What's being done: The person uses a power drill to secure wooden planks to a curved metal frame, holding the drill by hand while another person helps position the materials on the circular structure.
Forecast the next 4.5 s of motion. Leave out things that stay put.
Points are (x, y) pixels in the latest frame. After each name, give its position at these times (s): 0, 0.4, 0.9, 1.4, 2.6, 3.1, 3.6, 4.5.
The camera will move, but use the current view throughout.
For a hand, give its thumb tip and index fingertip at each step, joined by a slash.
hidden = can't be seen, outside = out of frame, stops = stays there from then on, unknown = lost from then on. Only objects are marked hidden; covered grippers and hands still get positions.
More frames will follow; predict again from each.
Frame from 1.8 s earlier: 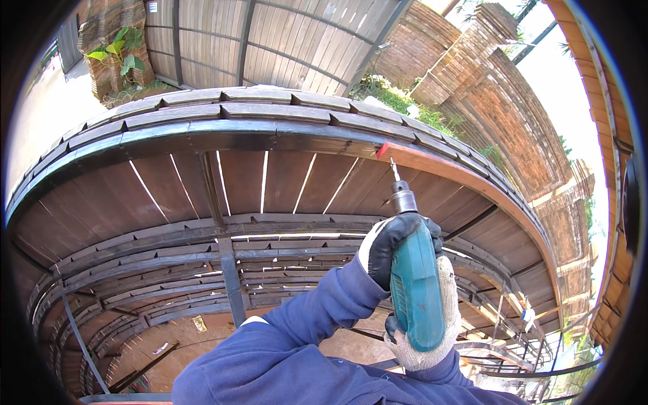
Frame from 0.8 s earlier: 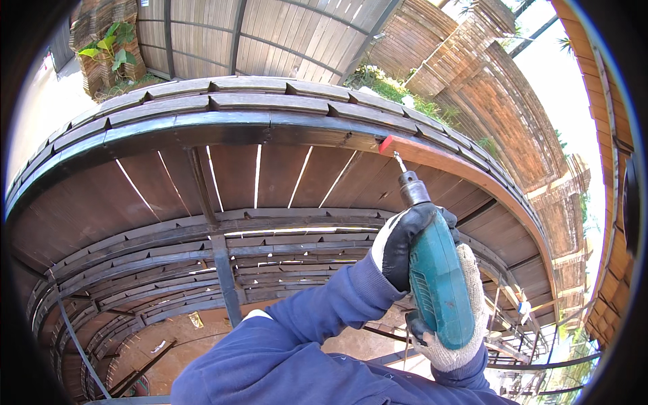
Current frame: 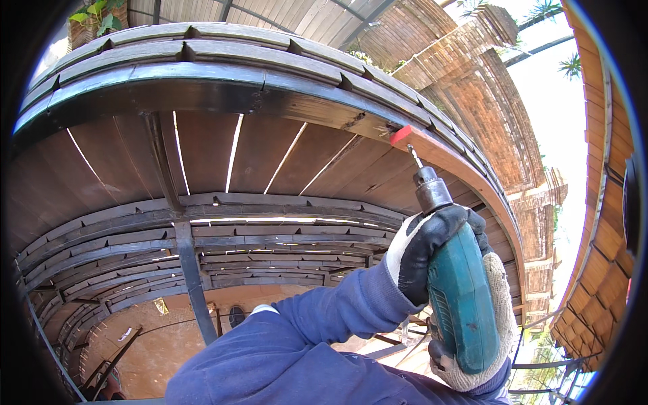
teal power drill: (461, 289) (466, 292) (469, 294) (465, 287) (425, 292) (426, 288) (419, 287) (435, 399)
metal drill bit: (415, 157) (422, 162) (425, 165) (419, 158) (409, 163) (408, 158) (406, 158) (469, 357)
left hand: (443, 207)/(475, 221) (455, 222)/(478, 224) (456, 224)/(477, 224) (454, 215)/(471, 221) (444, 225)/(450, 235) (440, 221)/(451, 228) (431, 227)/(447, 237) (428, 105)/(396, 84)
right hand: (428, 353)/(446, 319) (429, 356)/(449, 322) (443, 350)/(458, 311) (447, 348)/(458, 311) (394, 356)/(409, 306) (390, 348)/(409, 288) (385, 359)/(419, 285) outside/(432, 396)

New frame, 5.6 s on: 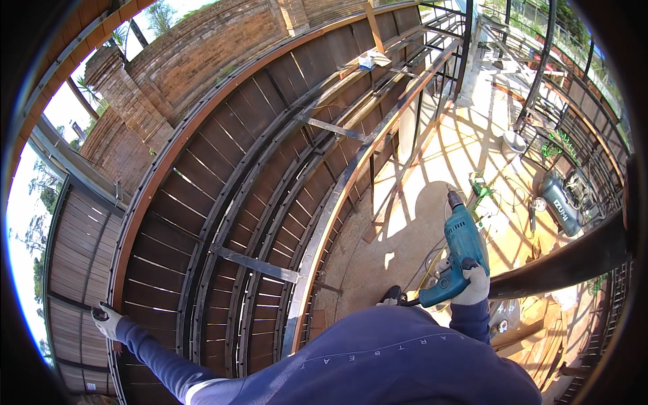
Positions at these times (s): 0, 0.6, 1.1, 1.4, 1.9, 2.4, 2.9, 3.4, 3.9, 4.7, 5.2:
teal power drill: (465, 246) (492, 203) (459, 131) (417, 105) (393, 88) (393, 91) (393, 88) (390, 90) stops
metal drill bit: (448, 187) (473, 157) (436, 106) (388, 90) (367, 83) (365, 84) (369, 78) hidden hidden hidden hidden
left hand: (102, 300)/(97, 307) (335, 192)/(324, 196) (345, 196)/(334, 201) (330, 195)/(322, 202) (298, 127)/(297, 131) (288, 112)/(287, 114) (299, 181)/(298, 186) (321, 180)/(320, 189) (335, 165)/(333, 178) stops
right hand: (468, 274)/(468, 237) (491, 236)/(488, 221) (468, 145)/(461, 140) (428, 110)/(418, 99) (406, 90)/(392, 84) (400, 90)/(389, 89) (402, 91)/(392, 86) (400, 88)/(389, 92) (394, 85)/(387, 92) stops

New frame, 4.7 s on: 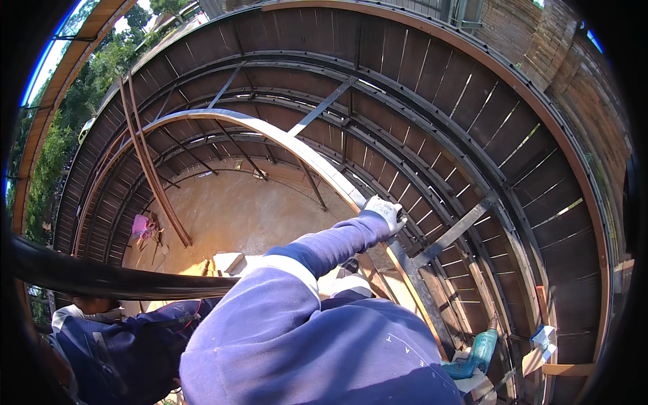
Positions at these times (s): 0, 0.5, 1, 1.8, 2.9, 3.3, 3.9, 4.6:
metal drill bit: hidden hidden hidden hidden (491, 315) (499, 324) (500, 322) (502, 328)
left hand: (405, 221)/(396, 214) (400, 220)/(391, 213) (398, 218)/(388, 214) (397, 218)/(387, 212) (400, 217)/(389, 210) (396, 222)/(390, 210) (394, 221)/(390, 209) (394, 214)/(389, 204)
right hand: (481, 363)/(483, 348) (482, 364)/(483, 348) (477, 368)/(479, 352) (474, 369)/(477, 353) (475, 369)/(480, 354) (467, 379)/(479, 362) (469, 375)/(477, 359) (468, 369)/(474, 362)

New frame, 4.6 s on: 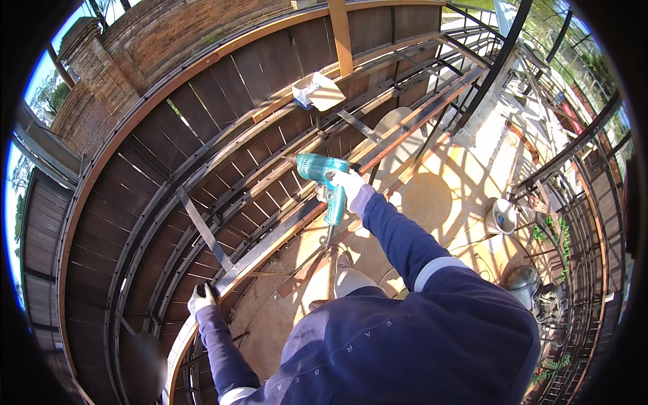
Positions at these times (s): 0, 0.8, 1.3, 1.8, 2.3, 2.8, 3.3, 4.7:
teal power drill: (324, 171) (355, 151) (425, 123) (414, 103) (405, 103) (404, 102) (403, 101) (397, 100)
metal drill bit: (280, 157) (302, 143) (380, 119) (376, 123) (377, 134) stops
left hand: (207, 284)/(202, 287) (284, 210)/(277, 209) (301, 194)/(292, 194) (315, 183)/(313, 199) (316, 179)/(314, 195) (318, 177)/(314, 194) (318, 177)/(315, 195) (322, 175)/(318, 190)
right hand: (329, 177)/(324, 171) (376, 158)/(354, 141) (448, 132)/(425, 113) (438, 101)/(409, 95) (428, 96)/(397, 95) (427, 93)/(397, 92) (426, 92)/(395, 91) (415, 89)/(386, 96)

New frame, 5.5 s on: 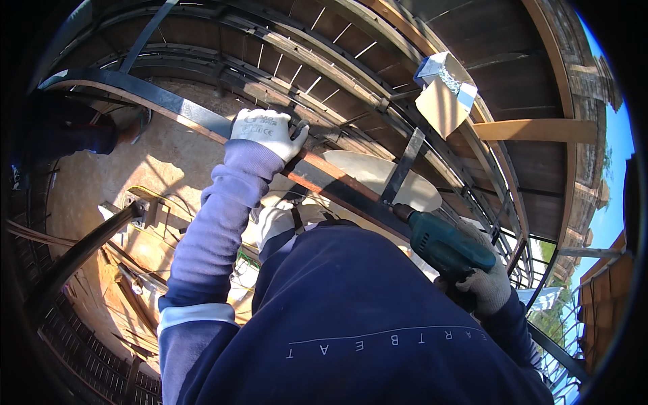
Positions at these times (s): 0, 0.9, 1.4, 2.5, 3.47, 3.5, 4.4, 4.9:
teal power drill: (449, 247) (450, 245) (444, 279) (443, 290) (440, 345) (438, 345) (359, 264) (345, 278)
metal drill bit: (386, 206) (386, 202) hidden (466, 189) hidden hidden hidden hidden
left hand: (305, 130)/(281, 134) (305, 127)/(282, 131) (405, 245)/(428, 228) (486, 230)/(485, 232) (470, 198)/(463, 192) (451, 209)/(442, 203) (291, 127)/(286, 125) (297, 136)/(296, 134)
right hand: (462, 283)/(459, 227) (461, 283)/(460, 230) (446, 304)/(456, 265) (403, 317)/(452, 293) (429, 369)/(435, 340) (428, 367)/(432, 339) (355, 284)/(355, 267) (343, 296)/(346, 281)

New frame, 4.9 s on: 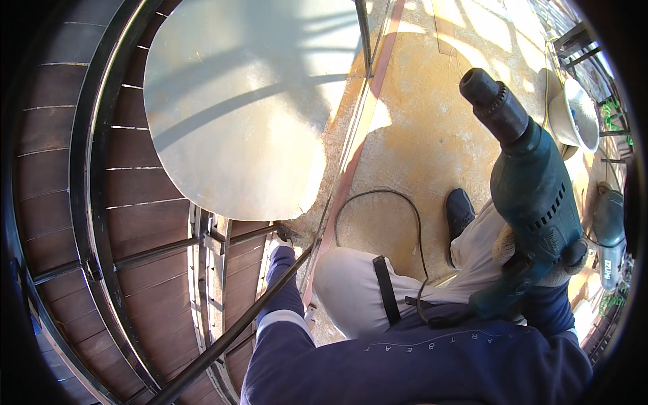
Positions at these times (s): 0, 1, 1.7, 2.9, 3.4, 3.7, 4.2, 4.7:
left hand: (285, 241)/(283, 241) (292, 387)/(277, 366) unknown

